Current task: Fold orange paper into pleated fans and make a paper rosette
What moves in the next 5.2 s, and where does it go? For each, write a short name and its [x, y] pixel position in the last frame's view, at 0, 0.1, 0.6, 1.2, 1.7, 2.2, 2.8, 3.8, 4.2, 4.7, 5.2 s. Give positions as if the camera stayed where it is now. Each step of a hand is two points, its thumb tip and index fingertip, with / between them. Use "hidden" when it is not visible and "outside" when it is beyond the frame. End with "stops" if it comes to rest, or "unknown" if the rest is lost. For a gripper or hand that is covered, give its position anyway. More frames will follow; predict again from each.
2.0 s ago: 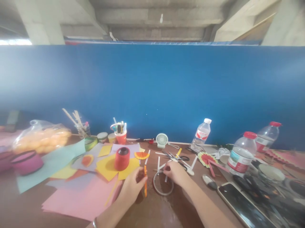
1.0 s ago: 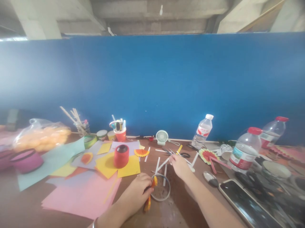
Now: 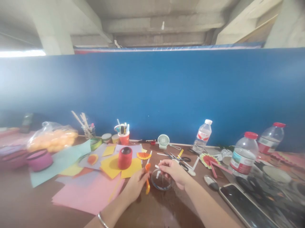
orange pleated paper fan: [148, 178] [150, 181] [152, 188] [140, 169] [173, 200] [146, 171] [158, 149] [157, 149] [164, 157] stops
roll of double-sided tape: [162, 179] [163, 181] [182, 168] [198, 172] [197, 181] [199, 194] outside [190, 207] hidden hidden hidden
left hand: [149, 172]/[151, 177] [151, 176]/[152, 182] [152, 182]/[152, 188] [145, 162]/[143, 166] [179, 196]/[181, 200] [147, 164]/[145, 169] [165, 150]/[166, 155] [156, 144]/[157, 147] [158, 150]/[160, 151] [166, 154]/[166, 153] [165, 156]/[166, 154]
right hand: [159, 166]/[160, 168] [161, 164]/[162, 165] [182, 144]/[180, 145] [191, 140]/[188, 142] [189, 142]/[186, 143] unknown

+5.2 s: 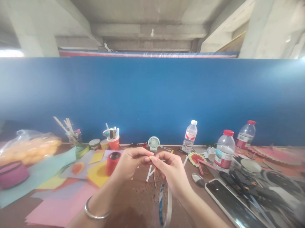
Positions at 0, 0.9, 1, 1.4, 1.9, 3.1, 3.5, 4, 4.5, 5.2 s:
orange pleated paper fan: [152, 158] [152, 158] [152, 158] hidden hidden hidden [150, 152] [151, 153] [154, 163] [156, 171]
roll of double-sided tape: [165, 205] [165, 204] [165, 204] [164, 204] [164, 201] [164, 197] [165, 195] [166, 196] [159, 188] [164, 193]
left hand: [151, 158]/[152, 156] [152, 158]/[151, 156] [151, 158]/[151, 156] [151, 159]/[151, 156] [152, 158]/[154, 154] [149, 154]/[148, 150] [152, 156]/[149, 145] [153, 157]/[154, 155] [149, 152]/[151, 158] [150, 153]/[151, 160]
right hand: [153, 157]/[154, 165] [154, 158]/[154, 166] [154, 158]/[154, 166] [154, 158]/[155, 166] [155, 157]/[156, 164] [154, 159]/[152, 162] [156, 157]/[153, 157] [155, 155]/[157, 154] [154, 157]/[155, 156] [154, 159]/[153, 165]

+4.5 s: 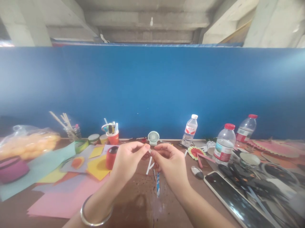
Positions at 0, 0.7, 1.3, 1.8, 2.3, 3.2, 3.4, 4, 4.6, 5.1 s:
orange pleated paper fan: [153, 157] [155, 165] [155, 164] [152, 162] [150, 159] [148, 154] [150, 149] [146, 146] [145, 146] [148, 144]
roll of double-sided tape: [159, 182] [164, 187] [162, 186] [162, 187] [162, 185] [164, 183] [164, 183] [163, 182] stops
right hand: [153, 151]/[155, 150] [153, 153]/[153, 159] [154, 153]/[153, 159] [152, 151]/[151, 160] [152, 154]/[151, 160] [152, 154]/[152, 162] [154, 153]/[154, 161] [154, 152]/[152, 156] stops

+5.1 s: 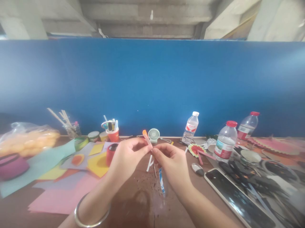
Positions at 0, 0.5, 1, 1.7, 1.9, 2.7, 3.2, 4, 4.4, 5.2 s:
orange pleated paper fan: [149, 142] [148, 142] [148, 142] [147, 141] [146, 139] [144, 140] [144, 140] [141, 138] stops
roll of double-sided tape: [162, 180] [160, 179] [160, 180] [162, 177] [162, 176] [160, 178] [159, 178] [158, 173] [160, 175] [161, 173]
left hand: [151, 147]/[151, 149] [147, 143]/[149, 148] [148, 144]/[151, 148] [148, 143]/[150, 148] [147, 142]/[148, 145] [144, 140]/[145, 142] [145, 139]/[144, 142] [147, 144]/[148, 148] [148, 143]/[149, 146] [149, 147]/[150, 145]
right hand: [154, 149]/[153, 153] [152, 150]/[151, 153] [152, 150]/[153, 157] [153, 149]/[154, 157] [153, 149]/[153, 156] [152, 154]/[152, 155] [150, 154]/[153, 156] [151, 150]/[151, 151] [151, 151]/[152, 153] [153, 151]/[153, 152]

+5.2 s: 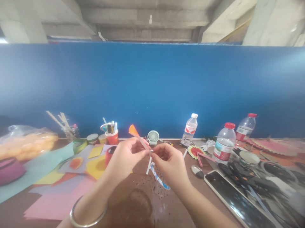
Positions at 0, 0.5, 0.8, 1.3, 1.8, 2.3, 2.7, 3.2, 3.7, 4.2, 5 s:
orange pleated paper fan: [141, 139] [151, 167] [150, 167] [146, 156] [139, 184] [139, 183] [142, 200] [130, 181] [123, 162] [128, 164] [133, 169]
roll of double-sided tape: [161, 176] [168, 158] [158, 173] [155, 170] [149, 174] [152, 184] [152, 192] [146, 178] [128, 170] [130, 173] [136, 175]
black-handled scissors: hidden hidden hidden hidden [168, 154] [168, 158] [170, 157] [164, 158] [144, 182] stops
left hand: [149, 150]/[149, 148] [143, 150]/[149, 152] [156, 164]/[158, 158] [148, 160]/[145, 163] [145, 187]/[144, 180] [145, 186]/[144, 184] [145, 205]/[149, 205] [134, 167]/[134, 166] [126, 161]/[125, 160] [132, 165]/[131, 162] [135, 170]/[134, 170]
right hand: [153, 154]/[153, 154] [164, 152]/[157, 152] [163, 153]/[158, 152] [158, 150]/[157, 148] [174, 158]/[173, 156] [175, 164]/[176, 163] [176, 159]/[177, 158] [158, 155]/[160, 168] [141, 189]/[149, 202] [139, 184]/[147, 199] [137, 185]/[143, 202]

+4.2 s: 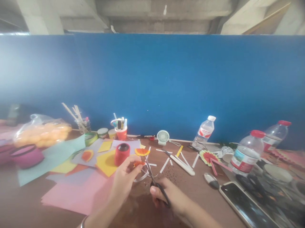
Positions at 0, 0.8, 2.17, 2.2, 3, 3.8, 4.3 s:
orange pleated paper fan: [139, 164] [143, 170] [142, 169] [142, 169] [142, 167] [143, 188] [154, 197]
roll of double-sided tape: [141, 174] [146, 177] [147, 176] [147, 176] [144, 178] [159, 187] [167, 183]
black-handled scissors: [154, 182] [154, 184] [154, 183] [154, 183] [155, 180] [176, 174] [179, 173]
left hand: [142, 165]/[141, 162] [145, 172]/[145, 171] [145, 171]/[144, 170] [145, 171]/[144, 170] [144, 169]/[142, 167] [149, 176]/[150, 175] [163, 189]/[165, 183]
right hand: [151, 188]/[158, 205] [149, 189]/[154, 207] [149, 190]/[158, 206] [149, 190]/[158, 206] [152, 183]/[154, 202] [182, 163]/[175, 206] [183, 162]/[178, 199]

